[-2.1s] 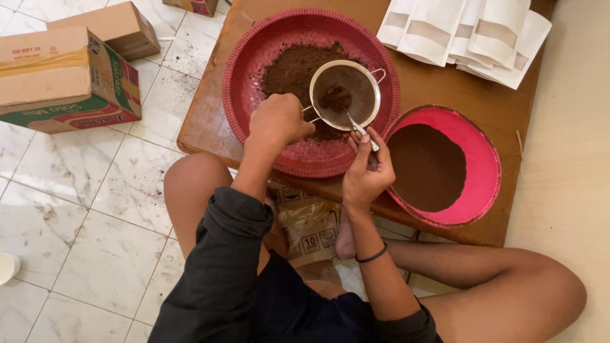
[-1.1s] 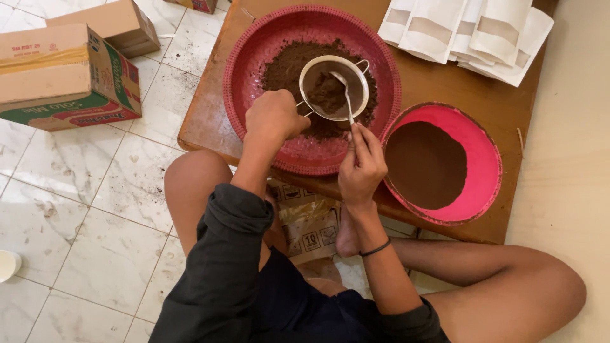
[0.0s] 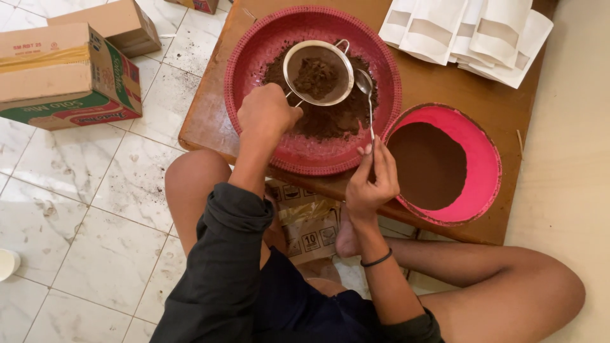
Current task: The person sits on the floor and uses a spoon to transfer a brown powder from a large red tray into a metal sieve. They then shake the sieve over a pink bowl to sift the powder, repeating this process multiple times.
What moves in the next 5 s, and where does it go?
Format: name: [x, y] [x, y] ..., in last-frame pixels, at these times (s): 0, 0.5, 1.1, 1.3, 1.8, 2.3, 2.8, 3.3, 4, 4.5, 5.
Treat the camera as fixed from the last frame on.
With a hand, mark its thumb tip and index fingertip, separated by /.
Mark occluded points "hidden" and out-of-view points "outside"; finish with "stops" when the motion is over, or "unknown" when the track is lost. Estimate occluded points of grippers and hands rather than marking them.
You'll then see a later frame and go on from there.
metal sieve: [318, 73] [331, 65] [365, 71] [393, 83] [502, 133] [482, 138] [476, 134] [482, 137] [478, 137] [487, 141] [473, 141]
metal spoon: [370, 105] [347, 133] [348, 142] stops
left hand: [296, 113]/[276, 107] [311, 113]/[296, 128] [324, 107]/[325, 135] [353, 115]/[354, 145] [463, 169]/[462, 180] [459, 185]/[464, 195] [445, 138]/[435, 138] [442, 142]/[414, 85] [435, 138]/[407, 80] [438, 141]/[413, 83] [438, 137]/[441, 115]
right hand: [370, 147]/[375, 135] [346, 156]/[351, 147] [354, 200]/[360, 176] [377, 213]/[375, 194] [467, 200]/[419, 199] [449, 196]/[425, 202] [456, 197]/[443, 207] [465, 202]/[458, 213] [472, 206]/[463, 217] [482, 213]/[474, 225] [466, 208]/[451, 209]

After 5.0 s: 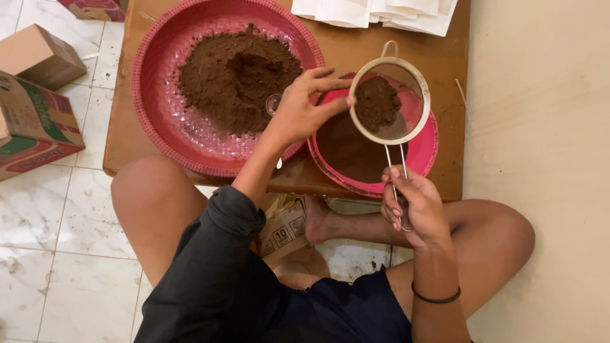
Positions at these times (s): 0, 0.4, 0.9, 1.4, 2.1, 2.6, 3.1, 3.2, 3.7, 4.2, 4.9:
metal sieve: [390, 101] [409, 98] [389, 85] [385, 84] [381, 85] [395, 84] [407, 87] [405, 87] [414, 90] [387, 89] [388, 89]
left hand: [352, 105]/[352, 81] [312, 123]/[313, 92] [352, 104]/[316, 51] [349, 102]/[313, 47] [351, 102]/[316, 50] [356, 100]/[322, 51] [360, 101]/[329, 54] [344, 99]/[321, 56] [312, 127]/[307, 97] [354, 95]/[310, 52] [352, 94]/[311, 54]
right hand: [397, 172]/[385, 176] [410, 163]/[399, 170] [388, 150]/[378, 159] [386, 150]/[376, 160] [384, 150]/[374, 160] [393, 147]/[383, 157] [397, 151]/[388, 158] [400, 151]/[390, 161] [408, 153]/[398, 160] [380, 152]/[370, 160] [381, 150]/[371, 159]

